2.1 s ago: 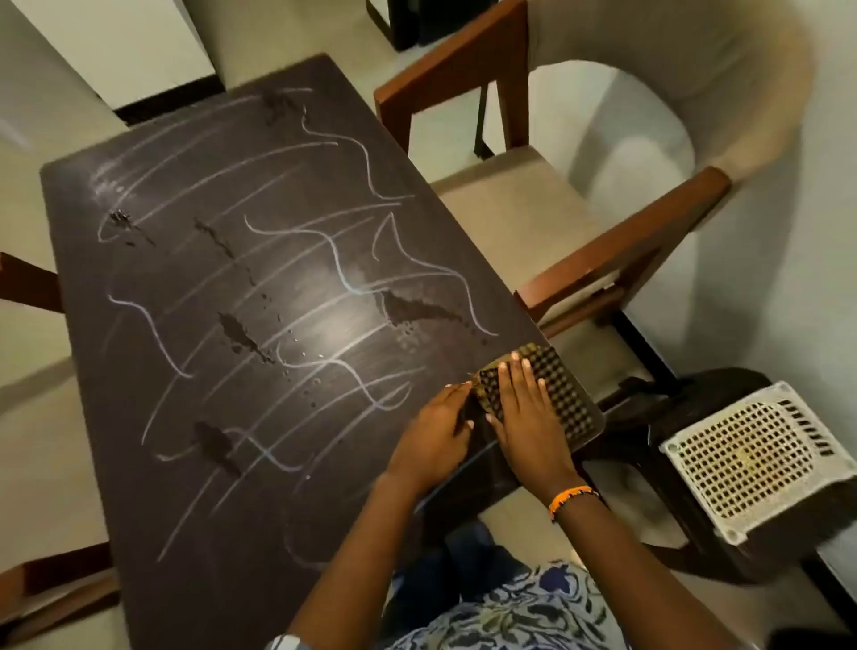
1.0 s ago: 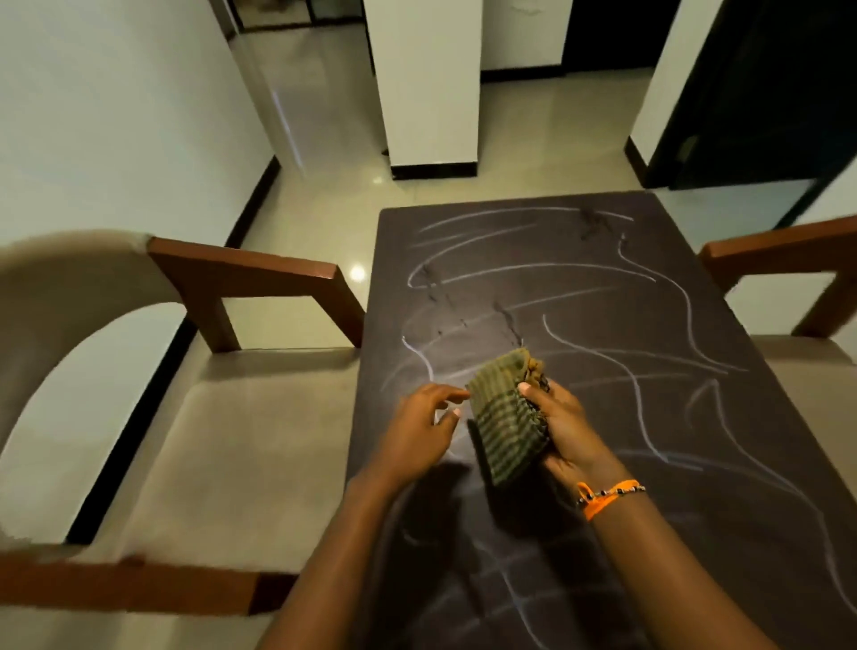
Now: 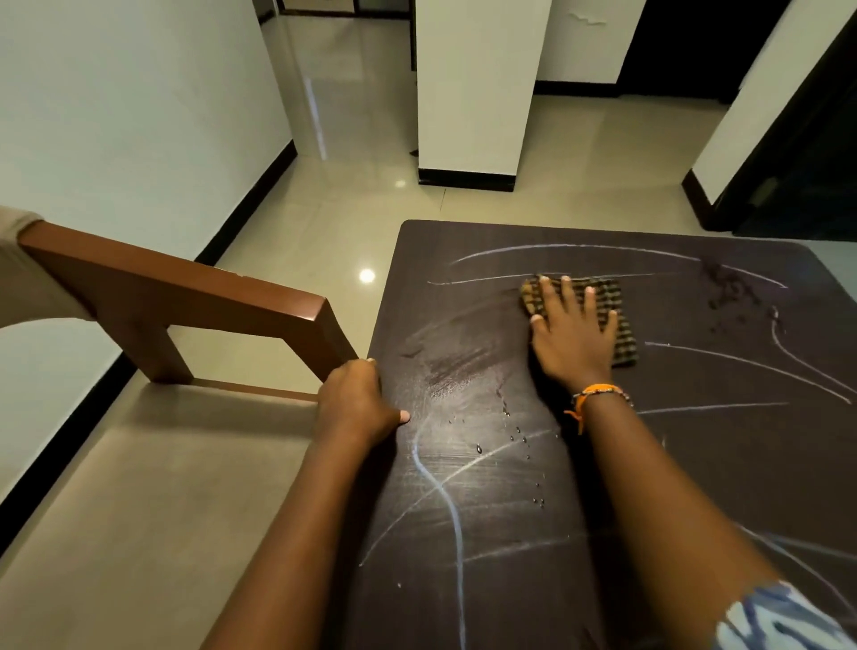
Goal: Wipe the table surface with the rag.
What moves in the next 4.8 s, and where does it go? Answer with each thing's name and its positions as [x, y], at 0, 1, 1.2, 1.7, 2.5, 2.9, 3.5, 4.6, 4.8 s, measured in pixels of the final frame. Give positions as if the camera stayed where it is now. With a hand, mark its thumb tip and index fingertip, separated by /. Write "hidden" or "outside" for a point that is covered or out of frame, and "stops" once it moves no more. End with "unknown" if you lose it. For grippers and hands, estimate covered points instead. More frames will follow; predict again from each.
checkered brown rag: [581, 318] [426, 255] [521, 234] [430, 236] [431, 285] [601, 295] [562, 310] [804, 285] [694, 260]
left hand: [409, 412]/[377, 392] [425, 358]/[398, 326] [431, 358]/[397, 320] [429, 360]/[390, 290] [422, 355]/[380, 321] [477, 395]/[426, 312] [548, 386]/[516, 315] [614, 366]/[579, 313] [614, 365]/[580, 315]
right hand: [537, 312]/[549, 273] [396, 270]/[380, 238] [496, 236]/[495, 206] [401, 249]/[387, 216] [400, 304]/[387, 264] [576, 307]/[582, 265] [543, 317]/[540, 279] [769, 278]/[785, 249] [656, 256]/[670, 224]

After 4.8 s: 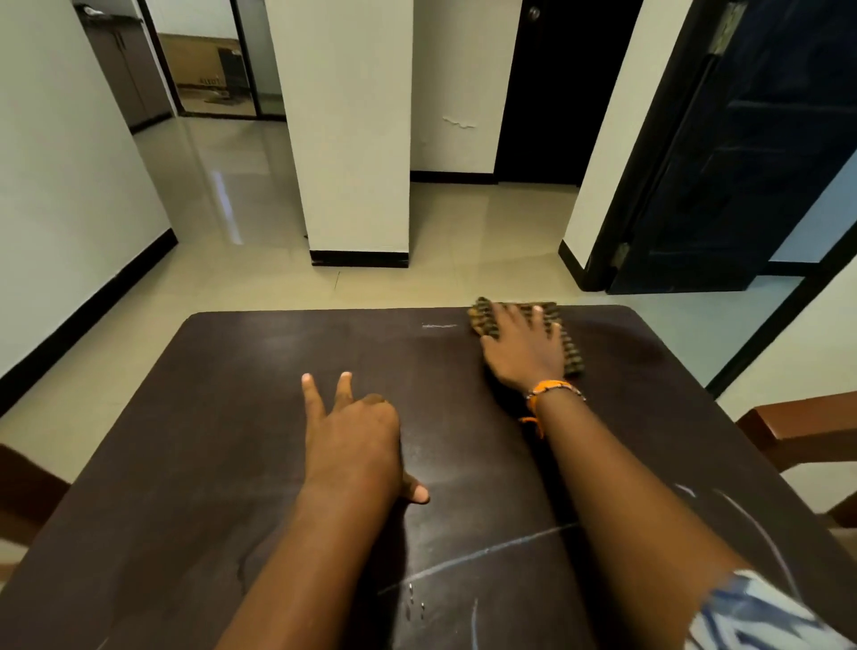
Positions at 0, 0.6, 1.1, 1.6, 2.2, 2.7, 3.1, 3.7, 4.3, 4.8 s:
checkered brown rag: [525, 332] [644, 319] [467, 348] [651, 357] [665, 388] [551, 450] [689, 455] [726, 480] [450, 474] [273, 510]
left hand: [428, 483]/[393, 415] [510, 496]/[460, 422] [502, 497]/[472, 414] [509, 492]/[468, 395] [545, 606]/[473, 446] [544, 602]/[483, 445] [543, 606]/[475, 449] [543, 604]/[468, 451] outside/[232, 530] outside/[28, 566]
right hand: [485, 332]/[496, 295] [616, 320]/[620, 294] [436, 368]/[422, 322] [611, 356]/[617, 319] [647, 401]/[638, 352] [527, 495]/[507, 424] [642, 469]/[651, 404] [669, 476]/[684, 414] [415, 505]/[418, 425] [197, 541]/[252, 445]

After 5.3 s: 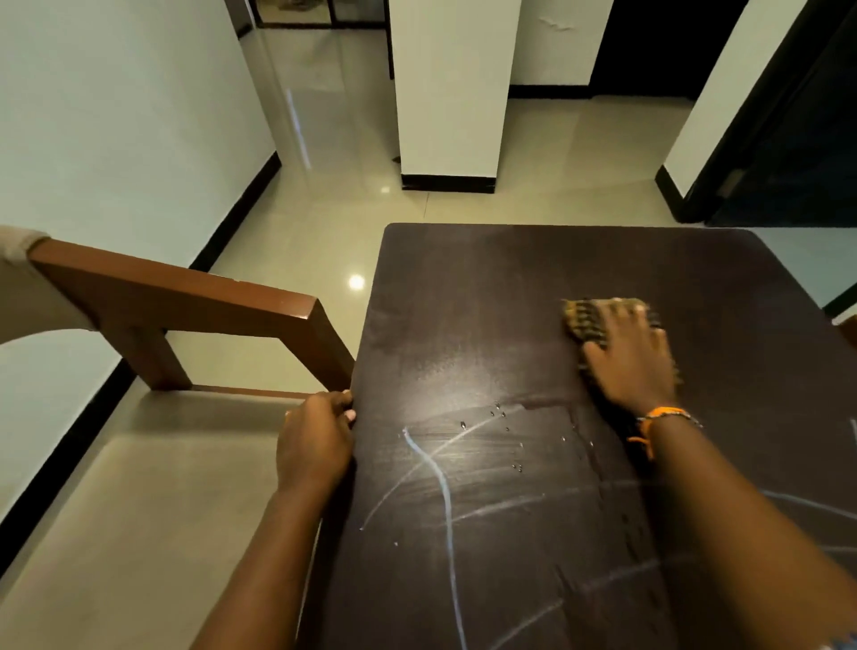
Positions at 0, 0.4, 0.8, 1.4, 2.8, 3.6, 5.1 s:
checkered brown rag: [617, 336] [392, 320] [401, 294] [446, 406] [376, 484] [391, 370] [399, 511]
left hand: [347, 407]/[351, 394] [346, 400]/[354, 396] [349, 405]/[358, 399] [329, 505]/[338, 469] [319, 539]/[328, 509] [339, 493]/[345, 474] [314, 603]/[323, 550]
right hand: [588, 342]/[603, 300] [361, 338]/[362, 295] [372, 307]/[369, 271] [418, 437]/[413, 372] [330, 527]/[335, 447] [365, 394]/[363, 341] [370, 560]/[357, 474]

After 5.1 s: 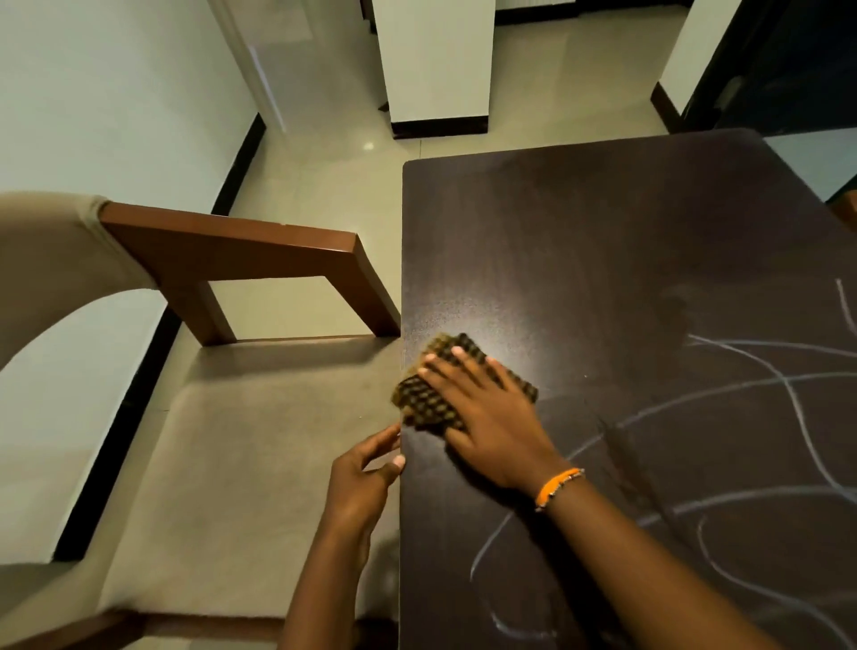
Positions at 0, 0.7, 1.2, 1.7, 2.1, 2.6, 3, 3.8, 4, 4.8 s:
checkered brown rag: [461, 383] [444, 401] outside [740, 323] [810, 299] [803, 249] [658, 296] [820, 227] outside outside
left hand: [403, 455]/[401, 423] [413, 452]/[387, 428] [668, 434]/[618, 360] [716, 421]/[651, 340] [727, 429]/[669, 337] [728, 426]/[673, 333] [726, 424]/[676, 336] [785, 428]/[729, 329] [792, 430]/[732, 331] [796, 431]/[731, 336]
right hand: [442, 421]/[422, 360] [424, 440]/[410, 376] outside [713, 345]/[705, 290] [766, 308]/[796, 260] [778, 263]/[779, 219] [638, 322]/[625, 275] [793, 237]/[794, 197] outside outside

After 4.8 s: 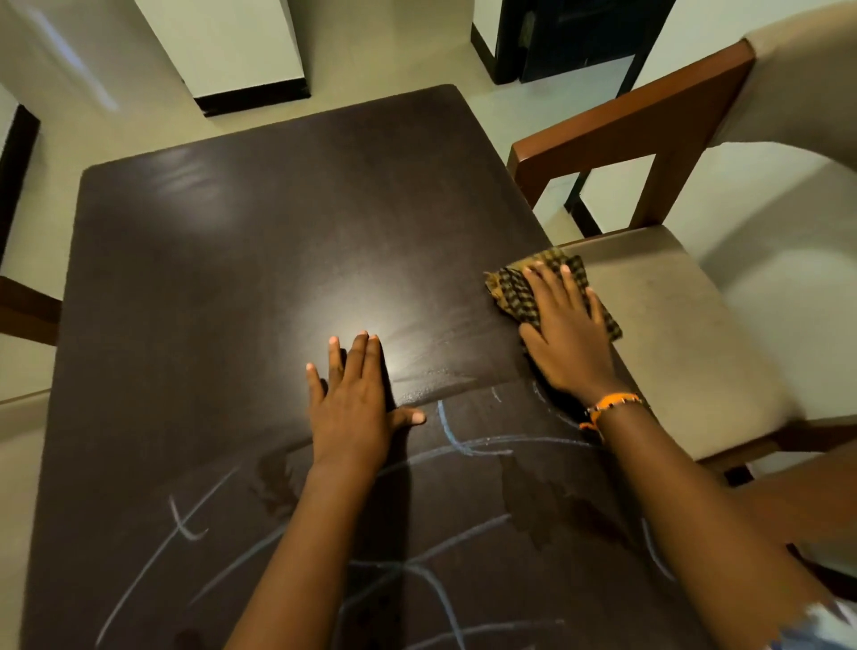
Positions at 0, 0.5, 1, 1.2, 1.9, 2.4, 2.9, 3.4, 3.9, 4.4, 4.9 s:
checkered brown rag: [550, 295] [339, 371] [544, 339] [395, 407] [452, 427] [591, 392] [175, 542] [292, 447] [245, 416] [58, 469] [273, 324]
left hand: [427, 401]/[369, 321] [361, 481]/[266, 395] [379, 483]/[312, 387] [374, 485]/[303, 397] [391, 506]/[332, 407] [393, 513]/[323, 410] [53, 630]/[26, 558] outside/[34, 603] [13, 586]/[46, 542] [38, 562]/[52, 544] [47, 519]/[57, 507]
right hand: [522, 318]/[531, 262] [316, 411]/[300, 352] [507, 358]/[527, 302] [360, 457]/[357, 383] [410, 475]/[420, 399] [555, 416]/[572, 355] [120, 624]/[122, 527] [246, 476]/[278, 402] [226, 450]/[217, 386] [18, 520]/[2, 454] [240, 337]/[257, 287]

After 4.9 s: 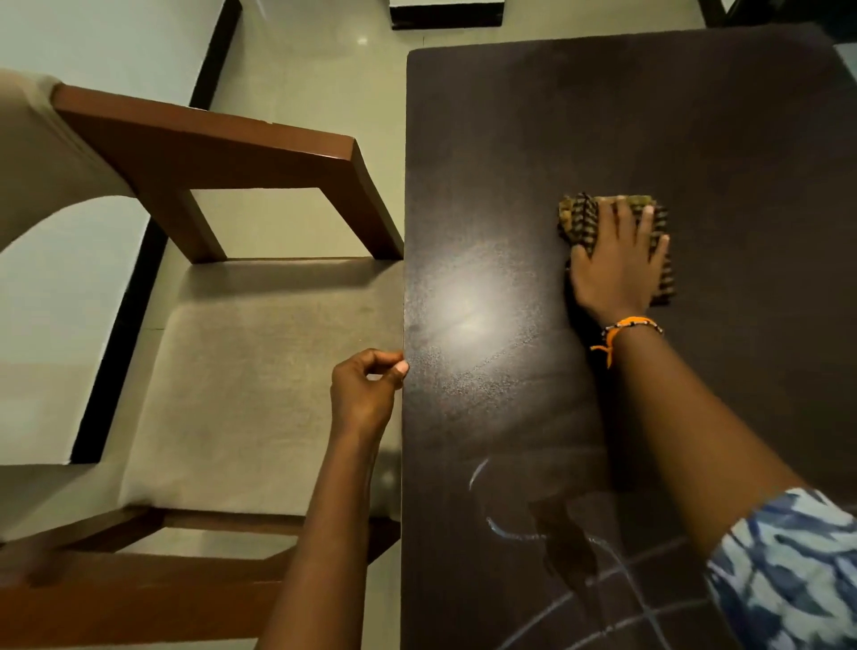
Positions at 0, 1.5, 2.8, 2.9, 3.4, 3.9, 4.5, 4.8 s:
checkered brown rag: [616, 244] [565, 444] [437, 344] [442, 356] [776, 437] [576, 518] outside [800, 522]
left hand: [402, 365]/[403, 358] [405, 524]/[411, 494] [398, 597]/[407, 551] [399, 598]/[406, 550] [568, 583]/[539, 491] [502, 585]/[508, 496] [734, 630]/[687, 527] [774, 624]/[736, 516]
right hand: [577, 248]/[606, 203] [516, 471]/[542, 397] [410, 382]/[396, 322] [407, 397]/[399, 332] [747, 481]/[766, 409] [527, 566]/[540, 478] outside [753, 564]/[766, 477]

